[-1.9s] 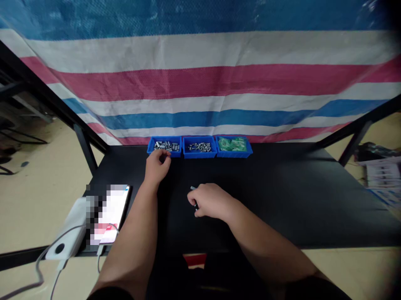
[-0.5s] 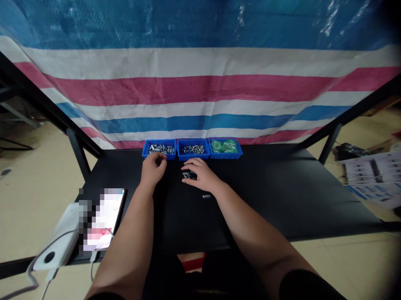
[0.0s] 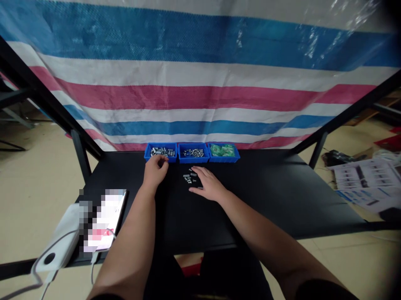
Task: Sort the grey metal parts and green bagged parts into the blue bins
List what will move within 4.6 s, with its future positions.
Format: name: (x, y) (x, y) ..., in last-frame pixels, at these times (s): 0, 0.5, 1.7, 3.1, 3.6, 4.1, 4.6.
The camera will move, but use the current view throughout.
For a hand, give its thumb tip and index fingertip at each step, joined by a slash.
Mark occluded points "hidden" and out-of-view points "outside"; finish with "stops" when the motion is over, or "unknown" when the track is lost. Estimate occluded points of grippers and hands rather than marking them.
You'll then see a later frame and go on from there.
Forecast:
bunch of grey metal parts: (189, 178) (185, 170) (184, 170) (184, 171) (182, 172) stops
left hand: (166, 162)/(168, 161) (168, 163)/(170, 162) (182, 178)/(185, 176) stops
right hand: (190, 190)/(191, 168) (190, 172)/(187, 170) (195, 170)/(193, 170) (195, 176)/(193, 173) (198, 173)/(192, 173) (202, 157)/(198, 155) (208, 180)/(210, 176)

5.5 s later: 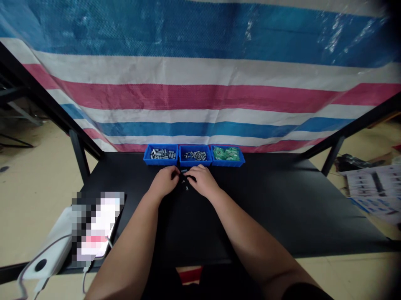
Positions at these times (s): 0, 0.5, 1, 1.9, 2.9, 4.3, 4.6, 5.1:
grey metal sleeve: (184, 171) (184, 171) (184, 171) (184, 171) (184, 171) hidden hidden (177, 165)
small silver screw: hidden (193, 173) (193, 173) (193, 173) (193, 173) (196, 173) (178, 157) hidden
left hand: (177, 176)/(180, 175) (178, 177)/(181, 175) (182, 183)/(184, 181) (162, 156)/(160, 156) (166, 163)/(167, 161) (183, 177)/(186, 175) (180, 179)/(183, 175) (176, 168)/(176, 168)
right hand: (189, 177)/(184, 177) (204, 163)/(200, 155) (213, 164)/(208, 164) (208, 179)/(203, 175) (196, 178)/(194, 178) (199, 179)/(196, 175) (182, 163)/(177, 158) (185, 190)/(184, 186)

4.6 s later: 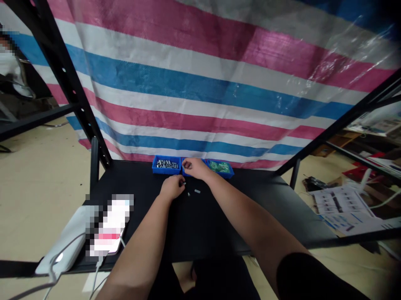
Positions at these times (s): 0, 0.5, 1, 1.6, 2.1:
grey metal sleeve: (197, 191) (197, 191) (197, 191) (197, 191) (176, 162)
small silver screw: (189, 194) (187, 192) (190, 203) hidden hidden
left hand: (183, 186)/(185, 182) (182, 175)/(181, 176) (190, 160)/(187, 161) (169, 192)/(168, 189) unknown
right hand: (187, 171)/(182, 167) (188, 194)/(187, 191) (194, 207)/(192, 206) (195, 174)/(194, 168) (178, 166)/(177, 162)

